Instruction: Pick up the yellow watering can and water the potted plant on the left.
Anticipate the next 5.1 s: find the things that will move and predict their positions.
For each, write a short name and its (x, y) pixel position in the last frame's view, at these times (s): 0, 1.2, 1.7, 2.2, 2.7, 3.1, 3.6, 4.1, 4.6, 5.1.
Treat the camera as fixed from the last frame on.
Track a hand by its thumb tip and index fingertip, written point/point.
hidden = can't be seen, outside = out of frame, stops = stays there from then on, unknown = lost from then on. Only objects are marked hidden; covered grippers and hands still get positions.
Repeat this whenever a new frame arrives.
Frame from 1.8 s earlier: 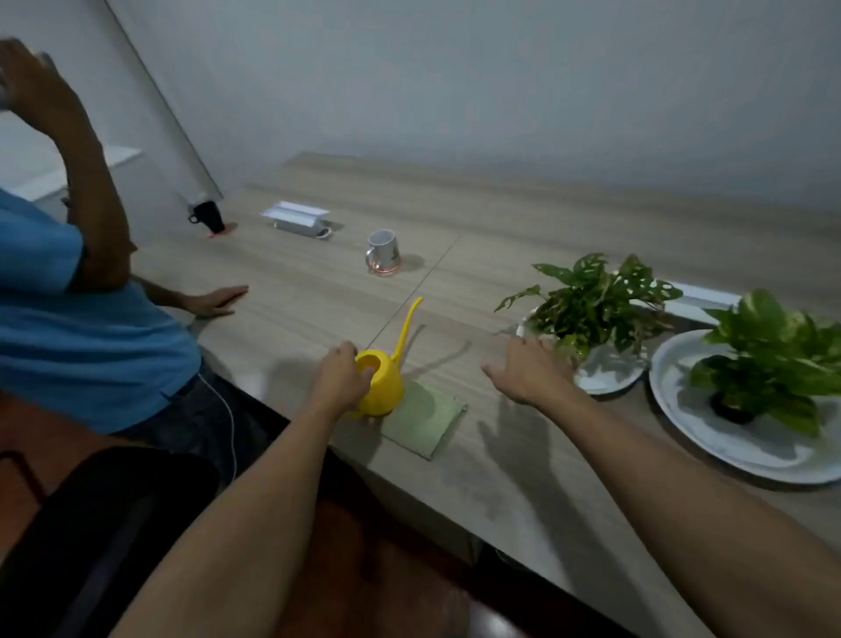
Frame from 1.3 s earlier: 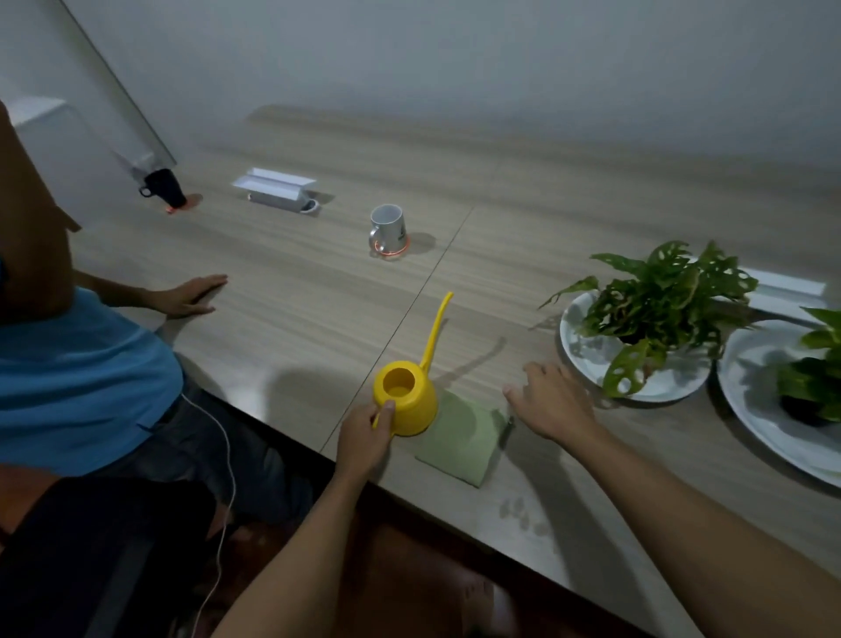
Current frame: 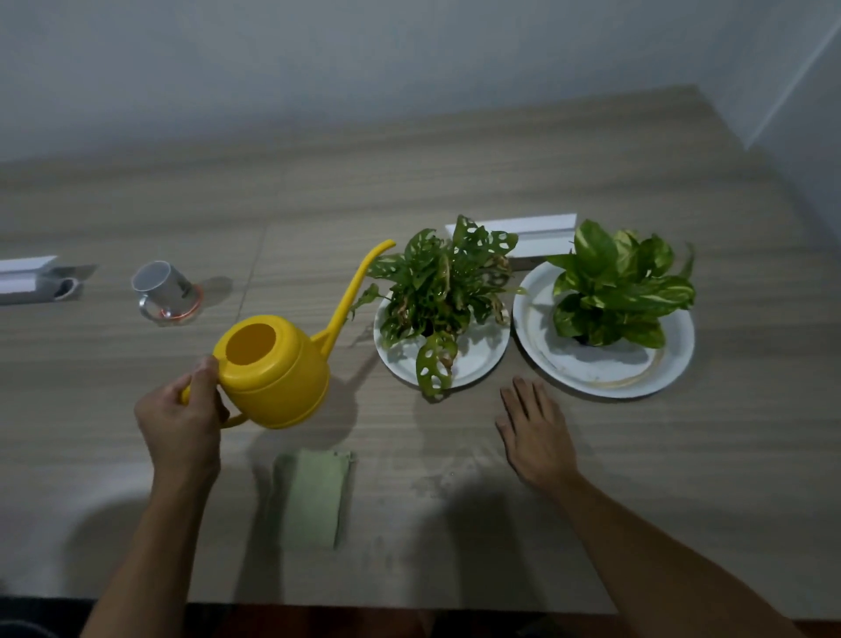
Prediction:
yellow watering can: (273, 372) (260, 324) (267, 315) (257, 320) (269, 314) (253, 318) (263, 323) (261, 310) (257, 326) (268, 309)
left hand: (208, 357)/(222, 402) (204, 268)/(197, 321) (214, 259)/(215, 309) (206, 261)/(197, 317) (220, 256)/(210, 307) (203, 257)/(195, 314) (217, 262)/(209, 318) (216, 249)/(204, 307) (214, 264)/(204, 322) (224, 247)/(215, 305)
right hand: (504, 419)/(508, 388) (481, 424)/(497, 386) stops

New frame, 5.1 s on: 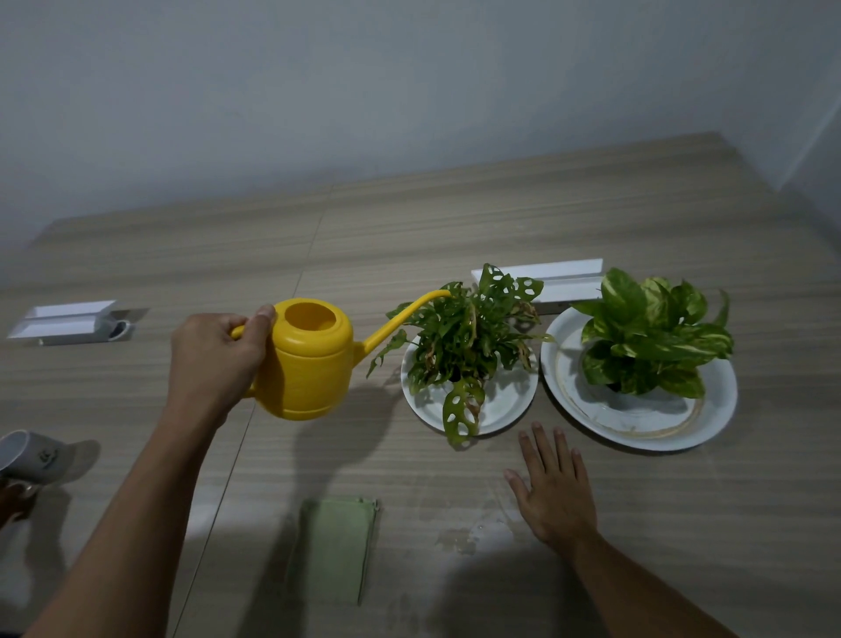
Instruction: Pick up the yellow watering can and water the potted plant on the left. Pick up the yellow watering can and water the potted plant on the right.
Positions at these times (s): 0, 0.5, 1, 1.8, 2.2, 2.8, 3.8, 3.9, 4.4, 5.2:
yellow watering can: (305, 359) (284, 375) (311, 359) (300, 370) (302, 360) (293, 360) (314, 396) (329, 395) (473, 375) (547, 348)
left hand: (269, 302)/(257, 355) (251, 316)/(248, 362) (280, 299)/(265, 350) (269, 306)/(253, 359) (273, 296)/(265, 343) (268, 292)/(254, 343) (264, 348)/(258, 396) (281, 348)/(278, 395) (431, 317)/(414, 373) (536, 273)/(508, 320)
right hand: (511, 470)/(527, 432) (511, 472)/(527, 432) (510, 472)/(526, 434) (512, 470)/(526, 432) (512, 470)/(527, 432) (510, 471)/(527, 433) (552, 488)/(565, 467) (579, 506)/(591, 486) (711, 514)/(724, 472) (703, 501)/(704, 463)

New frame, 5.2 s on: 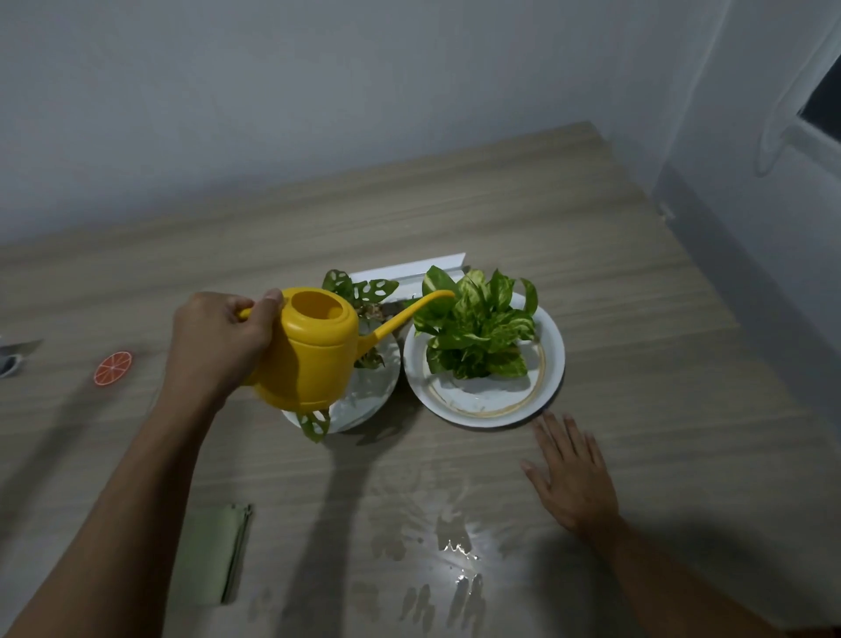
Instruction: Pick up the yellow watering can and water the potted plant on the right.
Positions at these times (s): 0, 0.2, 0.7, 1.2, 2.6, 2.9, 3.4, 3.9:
yellow watering can: (307, 350) (305, 348) (298, 345) (310, 328) (306, 320) (305, 314) (306, 306) (312, 303)
left hand: (278, 285)/(272, 328) (275, 281)/(275, 324) (275, 273)/(271, 312) (287, 251)/(275, 288) (289, 238)/(271, 265) (292, 230)/(272, 257) (296, 222)/(274, 255) (306, 214)/(278, 251)

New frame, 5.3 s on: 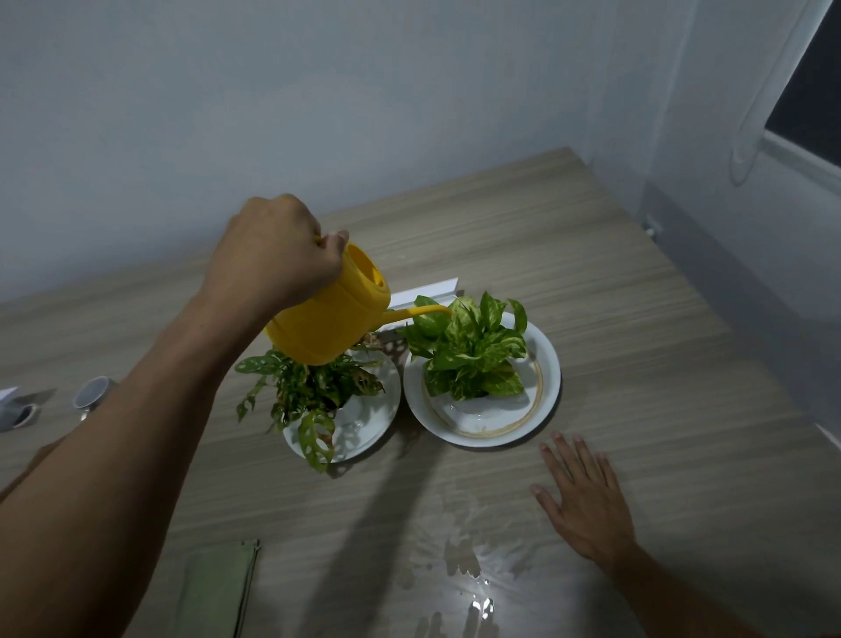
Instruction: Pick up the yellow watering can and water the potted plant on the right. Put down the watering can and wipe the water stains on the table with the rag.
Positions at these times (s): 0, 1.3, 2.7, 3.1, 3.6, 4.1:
yellow watering can: (331, 309) (244, 481) (112, 610) stops
green rag: (215, 591) (215, 591) (215, 591) (221, 594) (249, 566) (258, 548)
left hand: (341, 224)/(299, 267) (156, 498)/(178, 543) outside (219, 580)/(227, 540) (246, 563)/(238, 527) (259, 545)/(254, 508)
right hand: (539, 490)/(547, 454) (461, 526)/(472, 490) (298, 585)/(317, 537) (327, 575)/(342, 530) (360, 554)/(378, 513) (385, 555)/(400, 511)

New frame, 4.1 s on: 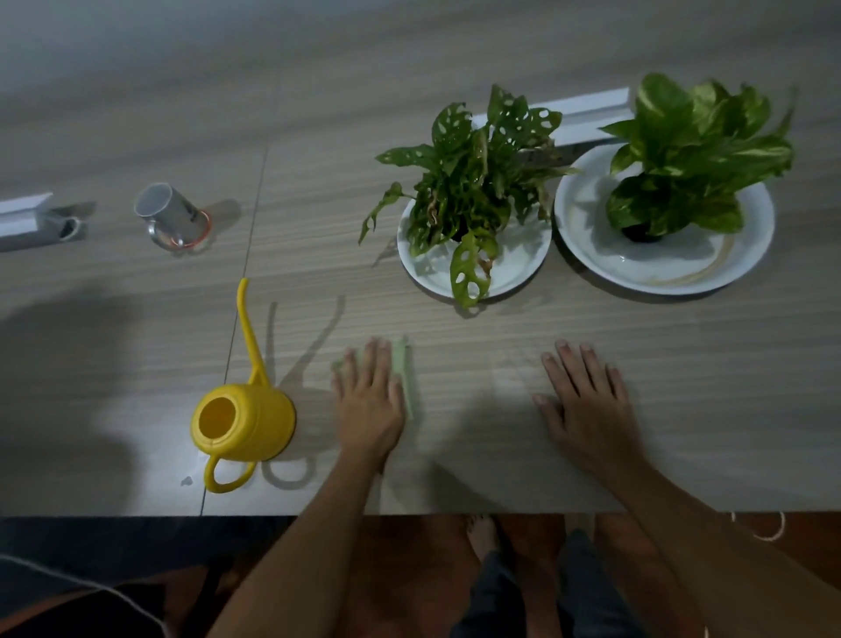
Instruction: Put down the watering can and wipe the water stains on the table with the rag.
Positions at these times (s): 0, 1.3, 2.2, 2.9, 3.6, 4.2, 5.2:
green rag: (385, 381) (471, 396) (445, 416) (542, 436) (588, 394) (557, 364) (524, 377)
left hand: (392, 377)/(379, 342) (492, 397)/(491, 356) (465, 422)/(444, 384) (576, 445)/(552, 401) (614, 397)/(602, 354) (584, 363)/(572, 324) (554, 394)/(525, 354)
right hand: (542, 398)/(552, 359) (543, 399)/(551, 358) (628, 371)/(630, 339) (648, 376)/(646, 339) (663, 367)/(662, 331) (681, 365)/(684, 327) (681, 365)/(684, 326)

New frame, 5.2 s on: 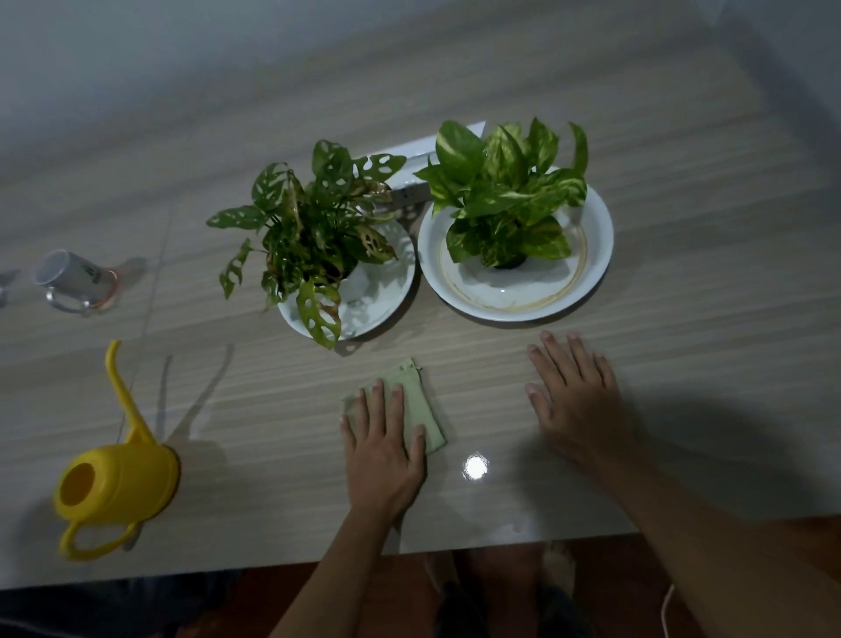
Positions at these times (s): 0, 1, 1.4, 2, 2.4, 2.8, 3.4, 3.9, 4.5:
green rag: (401, 412) (435, 324) (456, 407) (492, 458) (539, 408) (491, 425) (562, 458) (636, 448) (810, 425)
left hand: (415, 429)/(393, 390) (458, 328)/(426, 308) (474, 431)/(457, 386) (505, 482)/(494, 433) (546, 421)/(530, 371) (511, 434)/(488, 384) (592, 473)/(555, 420) (666, 457)/(624, 405) outside/(822, 375)
right hand: (536, 389)/(539, 349) (535, 388)/(538, 347) (540, 388)/(542, 348) (639, 380)/(642, 344) (641, 381)/(643, 342) (639, 380)/(640, 341) (741, 339)/(740, 306) (758, 335)/(748, 303) (796, 280)/(789, 250)

